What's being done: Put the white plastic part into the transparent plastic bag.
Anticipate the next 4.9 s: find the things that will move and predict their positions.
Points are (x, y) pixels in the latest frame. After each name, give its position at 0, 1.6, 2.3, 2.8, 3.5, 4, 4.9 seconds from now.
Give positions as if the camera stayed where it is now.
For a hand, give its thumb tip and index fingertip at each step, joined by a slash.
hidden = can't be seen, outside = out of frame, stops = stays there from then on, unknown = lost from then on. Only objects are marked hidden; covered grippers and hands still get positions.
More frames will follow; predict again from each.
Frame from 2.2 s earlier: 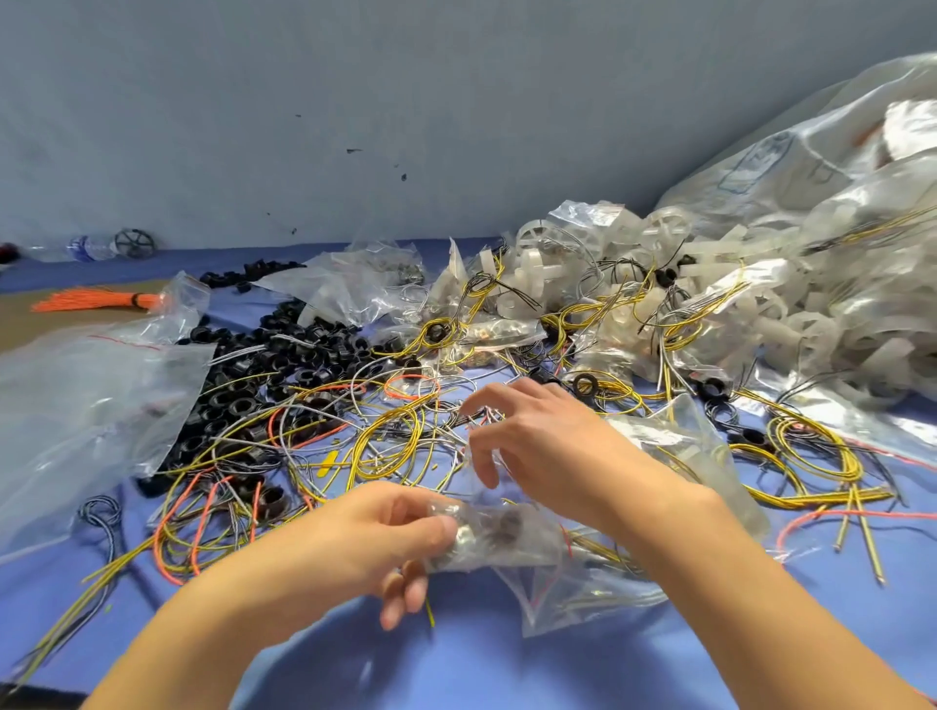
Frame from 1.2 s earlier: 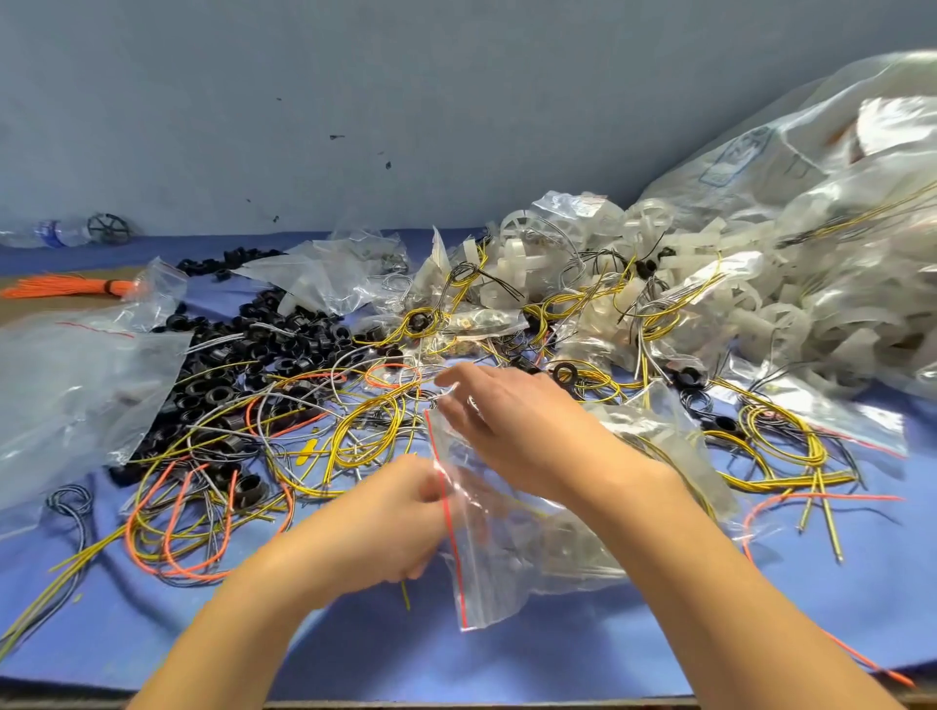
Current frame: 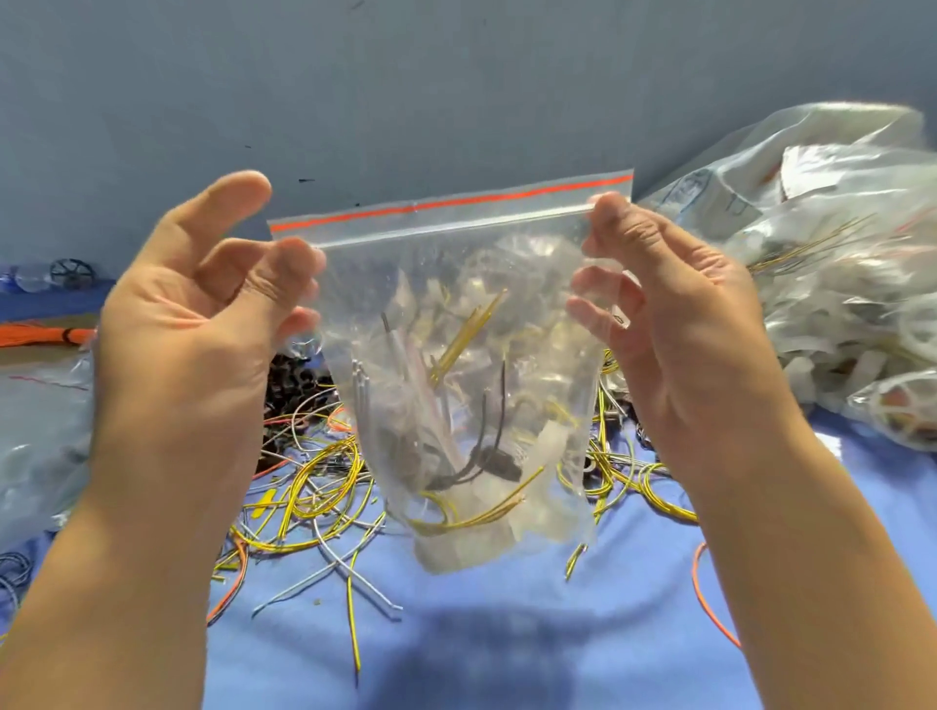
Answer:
clear zip bag filled with wires and parts: (461, 381) (551, 497) (557, 474) (576, 458) (571, 431) (536, 388) (512, 421)
left hand: (306, 237)/(269, 188) (489, 312)/(472, 280) (534, 313)/(518, 326) (483, 344)/(467, 337) (442, 338)/(439, 345) (451, 313)/(434, 290) (493, 322)/(473, 321)
right hand: (598, 214)/(587, 233) (504, 276)/(492, 291) (561, 265)/(552, 283) (656, 273)/(639, 274) (624, 281)/(611, 294) (590, 275)/(574, 291) (504, 290)/(504, 319)

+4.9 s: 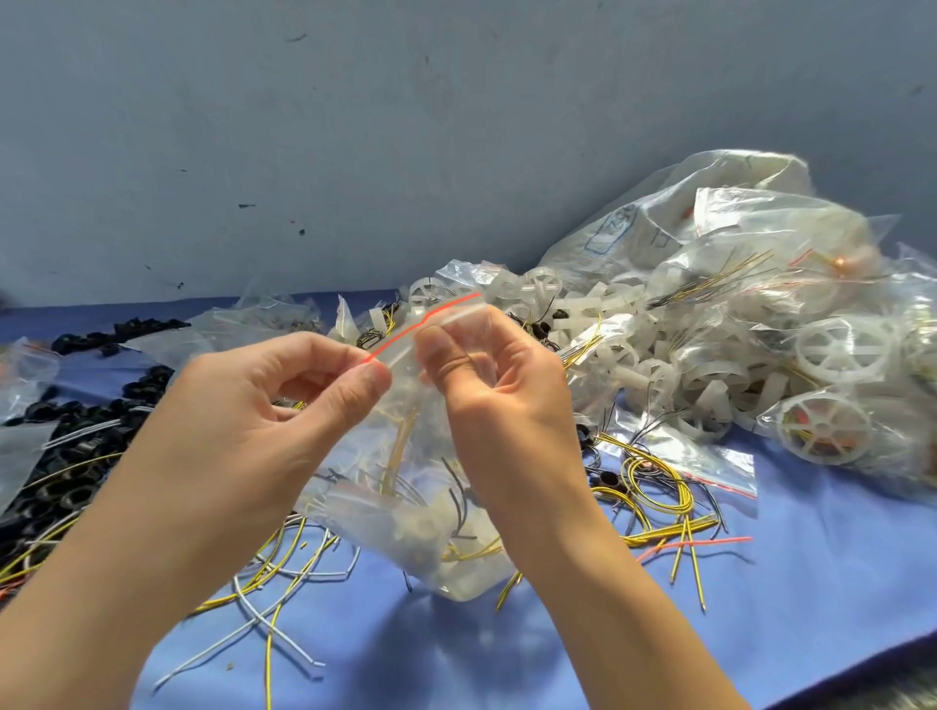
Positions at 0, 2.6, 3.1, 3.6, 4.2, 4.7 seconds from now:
clear zip bag filled with wires and parts: (414, 468) hidden (397, 472) (349, 407) (812, 250) (812, 250)

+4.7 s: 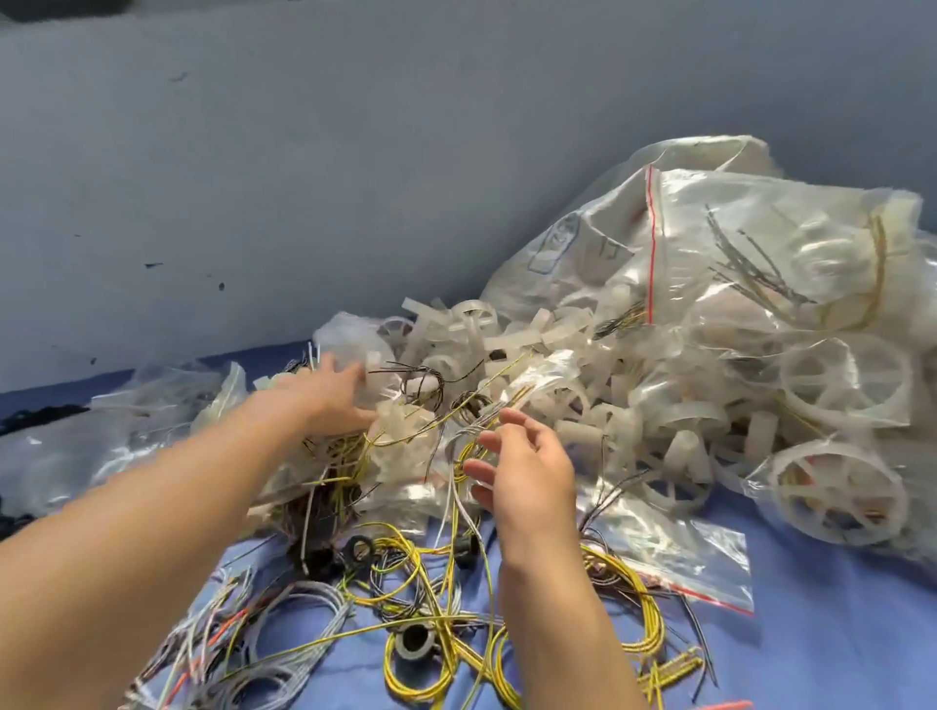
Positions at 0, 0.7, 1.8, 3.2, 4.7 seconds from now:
white plastic spoked wheel: hidden (165, 518) outside outside outside
clear zip bag with red seal: hidden hidden outside (329, 583) (406, 644)
left hand: (379, 415)/(359, 366) (164, 553)/(183, 520) outside (214, 668)/(216, 668) outside
right hand: (505, 425)/(493, 409) (329, 483)/(314, 465) outside (478, 457)/(429, 476) (222, 679)/(245, 649)

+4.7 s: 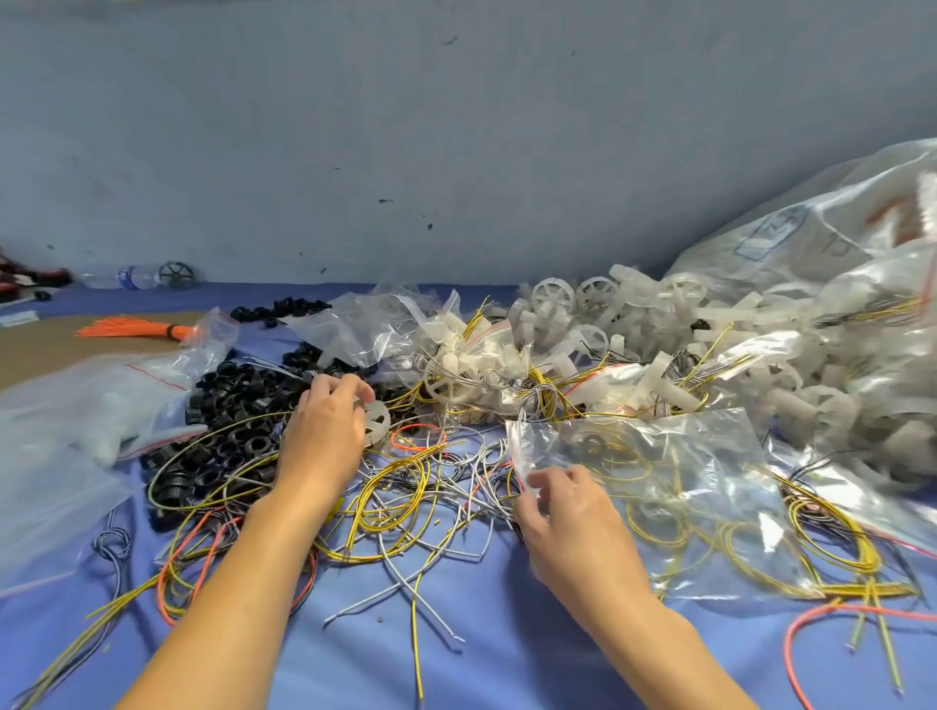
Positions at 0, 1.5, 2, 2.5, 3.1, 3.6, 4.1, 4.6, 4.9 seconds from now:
white plastic spoked wheel: (369, 422) (642, 484) hidden hidden (786, 541) stops
clear zip bag with red seal: (666, 505) (696, 464) (679, 545) (627, 550) (629, 540) (622, 557) (621, 562) (625, 573) (654, 568)
white plastic spoked wheel: hidden hidden hidden hidden (479, 370) (474, 378) (447, 428) (478, 408) (454, 376)
left hand: (356, 400)/(368, 395) (544, 466)/(586, 483) unknown
right hand: (529, 490)/(530, 481) (510, 465)/(516, 462) (501, 451)/(501, 456) (582, 445)/(569, 453) (596, 446)/(584, 449) (590, 441)/(577, 446) (585, 454)/(574, 457) (560, 486)/(510, 466) (508, 570)/(469, 561)

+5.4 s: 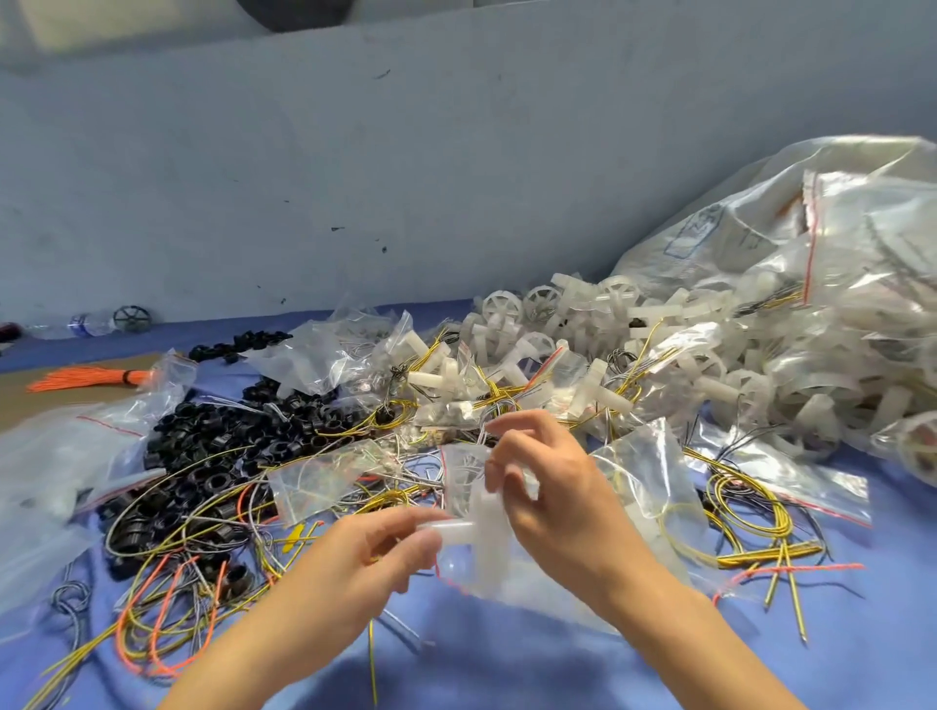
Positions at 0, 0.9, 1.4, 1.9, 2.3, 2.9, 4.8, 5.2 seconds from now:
clear zip bag with red seal: (593, 534) (545, 576) (545, 576) (545, 576) (545, 576) (545, 576) (572, 538) (548, 557)
white plastic spoked wheel: (483, 533) (574, 587) stops
small clear packet of metal parts: (329, 480) (336, 473) (399, 443) (497, 402) (490, 413) (473, 461) hidden hidden
coil of yellow wire: (384, 505) (384, 505) (384, 505) (384, 505) (384, 505) (384, 505) (384, 505) (368, 491)
left hand: (436, 534)/(460, 521) (359, 494)/(342, 457) (403, 401)/(404, 391) (443, 379)/(423, 370) (452, 423)/(469, 415) (437, 404)/(462, 417) unknown
right hand: (517, 475)/(492, 484) (472, 477)/(430, 465) (430, 470)/(451, 395) (508, 407)/(491, 403) (489, 440)/(478, 415) (508, 448)/(489, 410) (455, 494)/(416, 484) (485, 475)/(460, 455)

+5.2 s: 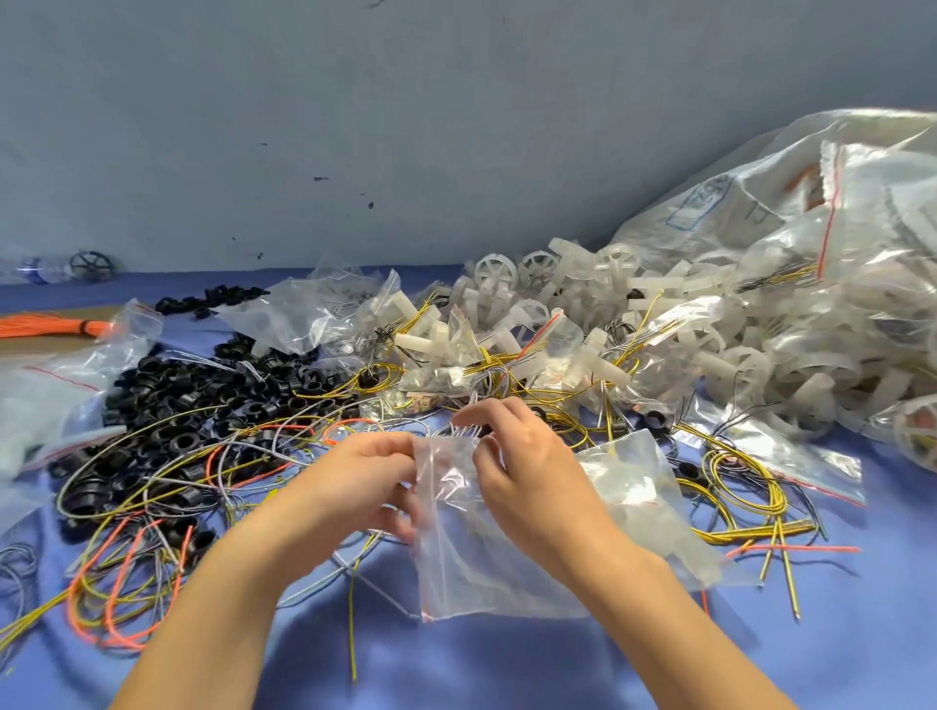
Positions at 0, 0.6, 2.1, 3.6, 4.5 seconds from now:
clear zip bag with red seal: (556, 534) (508, 567) stops
coil of yellow wire: (344, 469) (335, 429) (369, 437) (326, 384) (458, 368)
left hand: (412, 473)/(446, 466) (311, 406)/(333, 428) (329, 369)/(351, 366) (184, 360)/(206, 364) (414, 413)/(419, 407)
right hand: (478, 444)/(451, 421) (469, 421)/(441, 398) (425, 418)/(388, 407) (464, 417)/(451, 431) (413, 427)/(431, 433)

